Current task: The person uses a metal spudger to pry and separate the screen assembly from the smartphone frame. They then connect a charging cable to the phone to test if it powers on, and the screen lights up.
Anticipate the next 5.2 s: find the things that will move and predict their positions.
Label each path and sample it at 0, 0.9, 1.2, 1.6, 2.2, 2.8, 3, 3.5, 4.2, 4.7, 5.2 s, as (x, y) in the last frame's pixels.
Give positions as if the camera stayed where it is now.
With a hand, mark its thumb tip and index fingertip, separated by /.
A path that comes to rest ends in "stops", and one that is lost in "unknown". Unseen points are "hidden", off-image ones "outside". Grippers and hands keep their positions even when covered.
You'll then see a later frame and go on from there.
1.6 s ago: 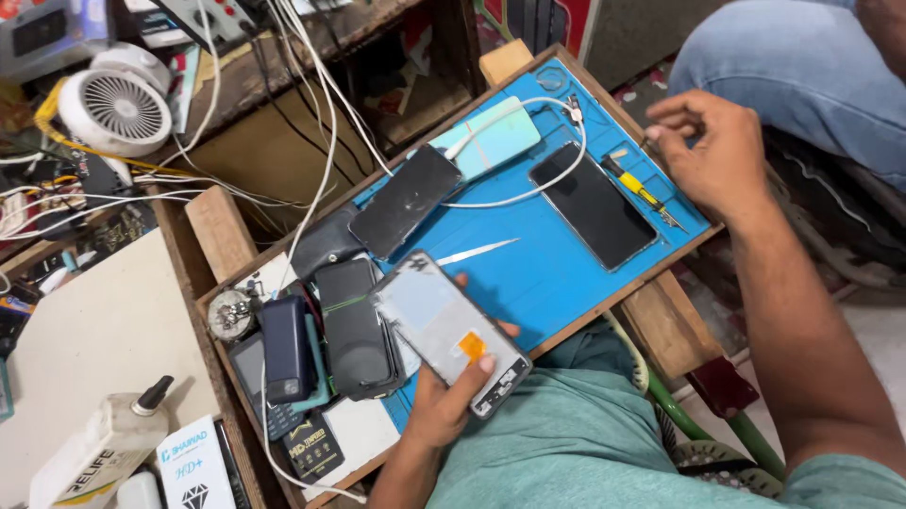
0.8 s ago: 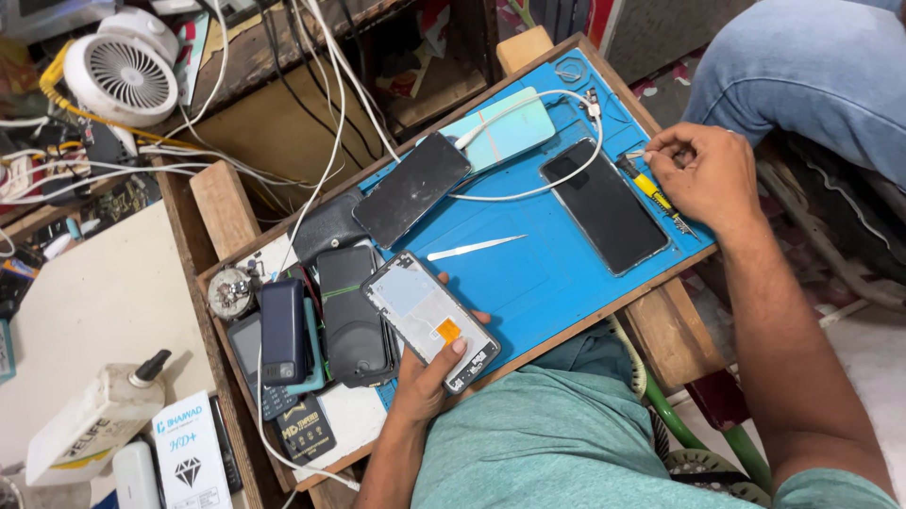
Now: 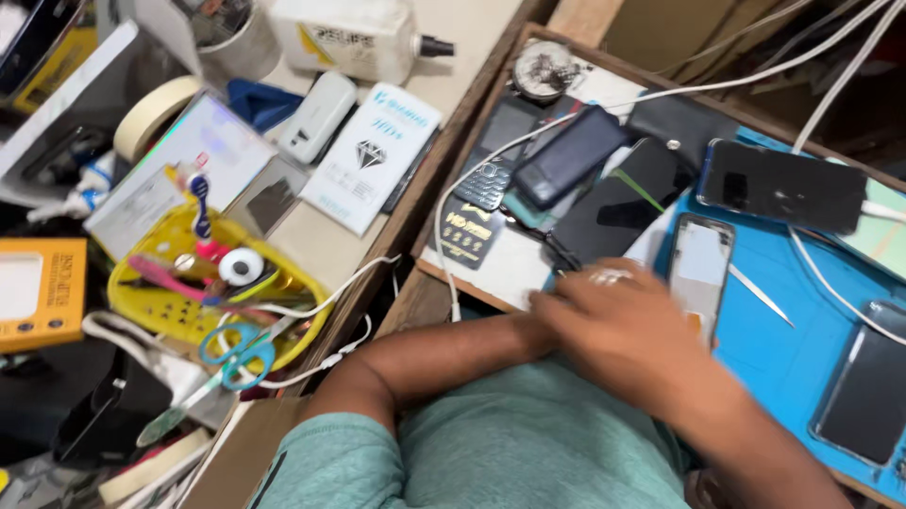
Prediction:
opened phone frame with orange flex cable: (699, 276) (692, 288) (687, 288) (683, 261) (662, 322) (661, 321) (663, 322) (643, 272) (647, 281) (634, 278) (634, 280)
black phone with cracked screen: (781, 187) (781, 187) (781, 187) (781, 187) (781, 187) (781, 200) (810, 225) (754, 290) (738, 286) stops
white charging cable: (814, 271) (814, 271) (814, 271) (814, 271) (814, 271) (814, 271) (776, 338) (783, 215) (793, 267) stops
white charging cable with long plug: (566, 119) (622, 51) (606, 52) (610, 85) stops
thin metal spudger: (762, 296) (762, 296) (762, 296) (762, 296) (762, 296) (762, 296) (762, 296) (762, 296) (762, 296) (773, 294) (850, 288)
left hand: (700, 354)/(726, 327) (700, 336)/(713, 317) (692, 334)/(709, 309) (668, 344)/(691, 323) (656, 370)/(702, 326) (651, 366)/(691, 329) (652, 367)/(696, 337) (652, 324)/(685, 245) (653, 330)/(690, 261) (648, 329)/(680, 255) (645, 331)/(679, 261)
right hand: (570, 329)/(552, 306) (566, 52)/(583, 51) (565, 62)/(572, 75) (544, 301)/(536, 229) (891, 283)/outside (769, 257)/(826, 176) (775, 283)/(857, 227) (691, 319)/(782, 310) (743, 347)/(747, 326) (785, 328)/(796, 310) (865, 330)/(859, 318)

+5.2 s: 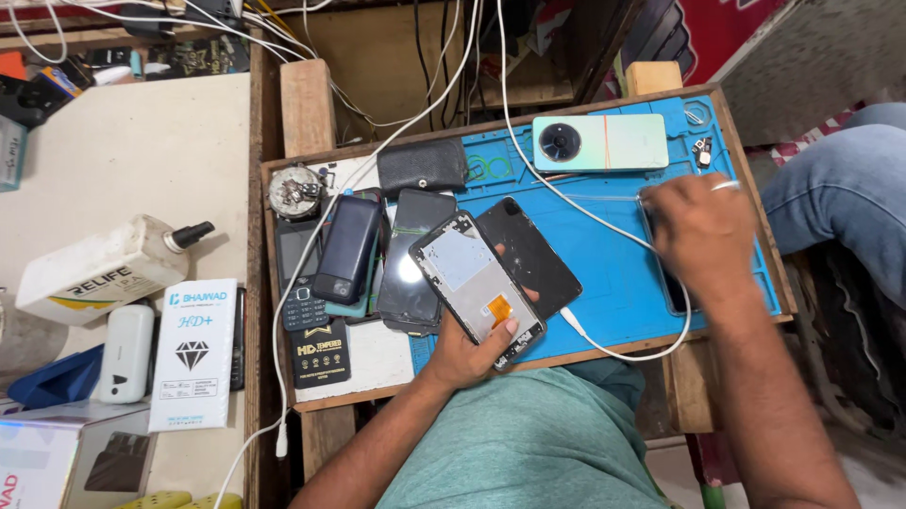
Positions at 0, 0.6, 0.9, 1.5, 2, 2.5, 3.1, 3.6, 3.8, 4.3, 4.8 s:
opened phone frame with orange flex cable: (477, 290) (475, 288) (485, 286) (493, 277) (497, 272) (454, 285) (459, 273) (459, 271) (462, 273) (452, 275) (450, 280)
white charging cable: (580, 209) (580, 209) (580, 209) (580, 209) (580, 209) (580, 209) (545, 191) (549, 192) (546, 193) (550, 199) (563, 208)
thin metal spudger: (606, 198) (568, 186) stops
mint green phone with round camera: (600, 143) (600, 143) (600, 143) (574, 139) (582, 141) stops
left hand: (512, 322)/(497, 254) (513, 319)/(496, 252) (515, 318)/(503, 253) (520, 307)/(510, 243) (522, 302)/(521, 257) (509, 310)/(502, 275) (507, 297)/(493, 255) (511, 299)/(497, 252) (510, 296)/(504, 256) (509, 297)/(465, 228) (503, 311)/(476, 243)
right hand: (653, 209)/(644, 203) (604, 188)/(617, 178) (607, 183)/(616, 129) (604, 170)/(585, 118) (602, 203)/(610, 170) (578, 293)/(595, 273) (584, 280)/(594, 267) (587, 278)/(598, 270) (608, 262)/(619, 250) (564, 306)/(585, 292) (547, 324)/(558, 301)

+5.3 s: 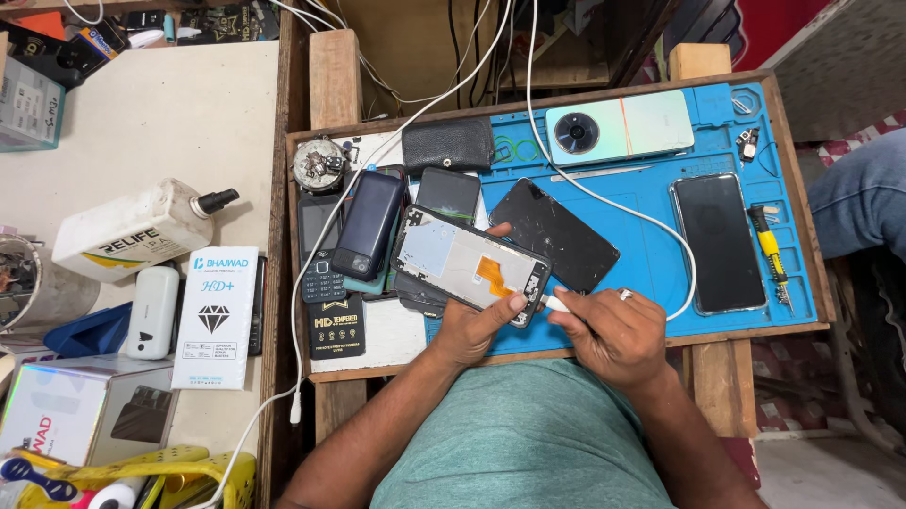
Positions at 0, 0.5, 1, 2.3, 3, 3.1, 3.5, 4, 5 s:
white charging cable: (587, 192) (570, 185) stops
left hand: (524, 297)/(506, 230) (532, 291)/(513, 225) (534, 292)/(518, 229) (538, 288)/(525, 230) (538, 288)/(525, 231) (538, 288)/(526, 231) (540, 290)/(527, 233) (545, 292)/(533, 233) (540, 286)/(528, 232)
right hand: (545, 317)/(559, 290) (560, 299)/(566, 279) (552, 306)/(557, 281) (571, 299)/(578, 289) (565, 299)/(574, 290) (565, 297)/(575, 287) stops

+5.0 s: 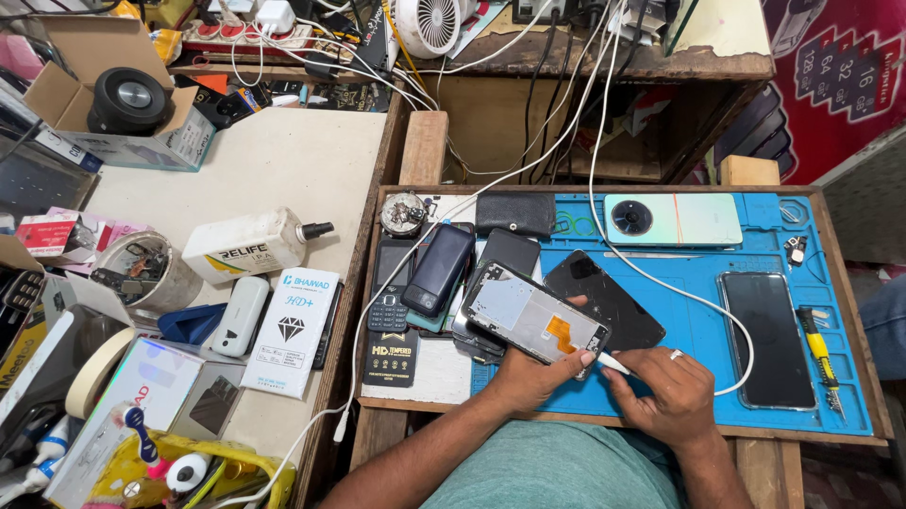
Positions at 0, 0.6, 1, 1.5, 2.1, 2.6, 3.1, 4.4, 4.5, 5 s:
left hand: (588, 356)/(580, 303) (594, 355)/(586, 302) (594, 353)/(588, 303) (588, 356)/(582, 307) (576, 342)/(577, 332) (569, 339)/(576, 332) (579, 348)/(585, 341) (577, 355)/(581, 348) stops

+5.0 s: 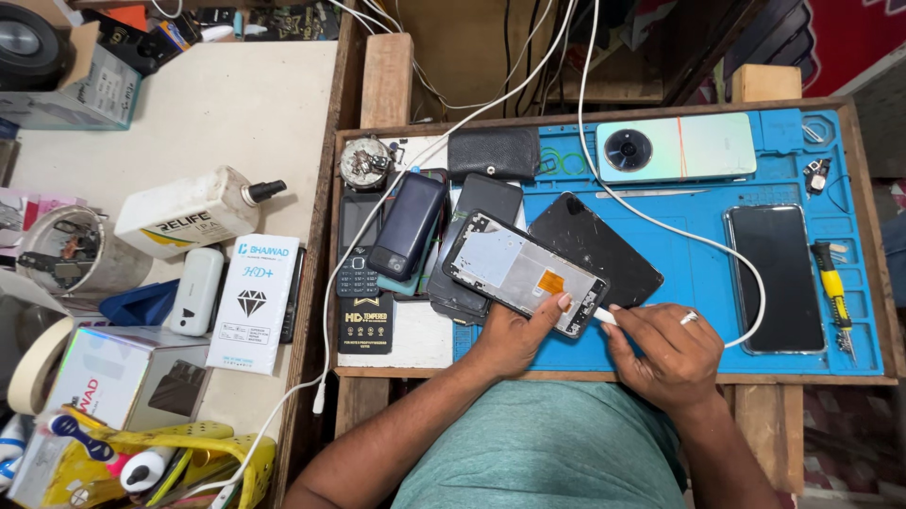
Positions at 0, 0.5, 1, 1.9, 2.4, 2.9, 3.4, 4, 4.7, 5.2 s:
opened phone frame with orange flex cable: (525, 273) (528, 274) (532, 272) (558, 290) (638, 267) (721, 267) (644, 277) (554, 272) stops
white charging cable: (631, 209) (632, 208) (628, 205) (630, 209) (654, 223) (631, 207) (656, 222) (637, 208) stops
left hand: (564, 303)/(568, 290) (565, 301)/(570, 290) (568, 302)/(573, 287) (591, 334)/(594, 310) (604, 347)/(615, 310) (608, 351)/(619, 314) (604, 354)/(609, 297) (558, 296)/(563, 277) (553, 295)/(560, 279) (551, 294)/(555, 278)
right hand: (605, 320)/(616, 312) (598, 319)/(614, 307) (595, 319)/(612, 306) (575, 358)/(613, 273) (673, 339)/(648, 258) (777, 343)/(671, 263) (636, 358)/(650, 259) (616, 333)/(647, 284) (633, 316)/(648, 306) (632, 318)/(645, 307)

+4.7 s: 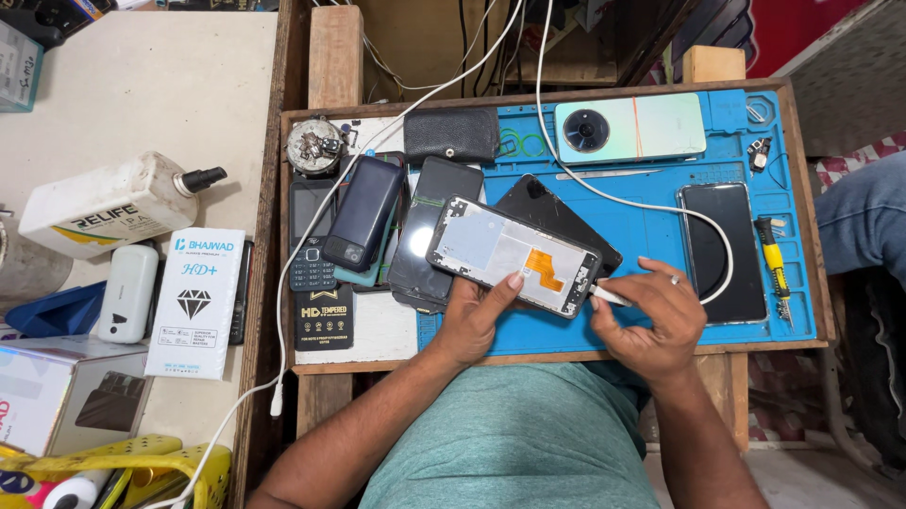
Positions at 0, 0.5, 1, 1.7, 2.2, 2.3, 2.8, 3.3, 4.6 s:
left hand: (515, 278)/(521, 262) (513, 277)/(516, 260) (512, 279)/(518, 268) (526, 288)/(535, 277) (525, 287)/(532, 274) (525, 288)/(531, 272) (528, 287)/(534, 271) (530, 295)/(538, 278) (542, 303)/(544, 265)
right hand: (592, 295)/(605, 284) (591, 297)/(603, 286) (589, 301)/(600, 289) (592, 302)/(601, 303) (588, 297)/(601, 293) (588, 296)/(601, 292) (588, 295)/(601, 289) (586, 294)/(599, 284) (590, 281)/(598, 260)

